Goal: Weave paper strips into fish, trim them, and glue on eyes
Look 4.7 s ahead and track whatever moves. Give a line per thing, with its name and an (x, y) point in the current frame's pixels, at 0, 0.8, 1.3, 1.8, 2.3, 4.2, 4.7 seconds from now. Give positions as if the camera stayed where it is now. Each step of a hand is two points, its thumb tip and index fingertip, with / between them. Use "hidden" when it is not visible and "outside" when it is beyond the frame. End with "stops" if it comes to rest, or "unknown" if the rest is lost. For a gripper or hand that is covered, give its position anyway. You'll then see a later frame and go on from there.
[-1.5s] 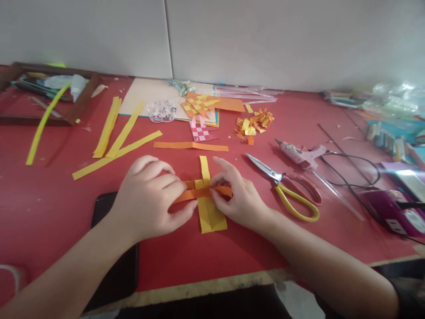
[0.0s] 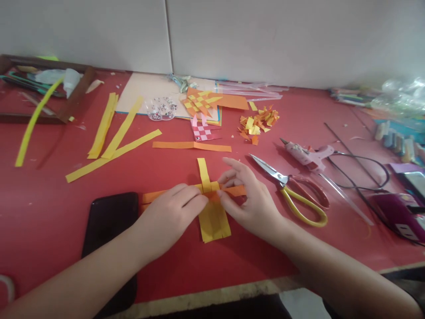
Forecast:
pink hot glue gun: (305, 155) (305, 155) (305, 155) (305, 155) (305, 155) hidden (247, 191)
left hand: (199, 204)/(204, 204) (204, 204)/(206, 193) (202, 200)/(203, 203) (201, 201)/(202, 205) (202, 201)/(202, 205) (195, 200)/(197, 206) (195, 201)/(193, 208)
right hand: (223, 191)/(222, 163) (221, 213)/(216, 177) (221, 214)/(218, 199) (220, 183)/(221, 149) (224, 181)/(217, 153) unknown

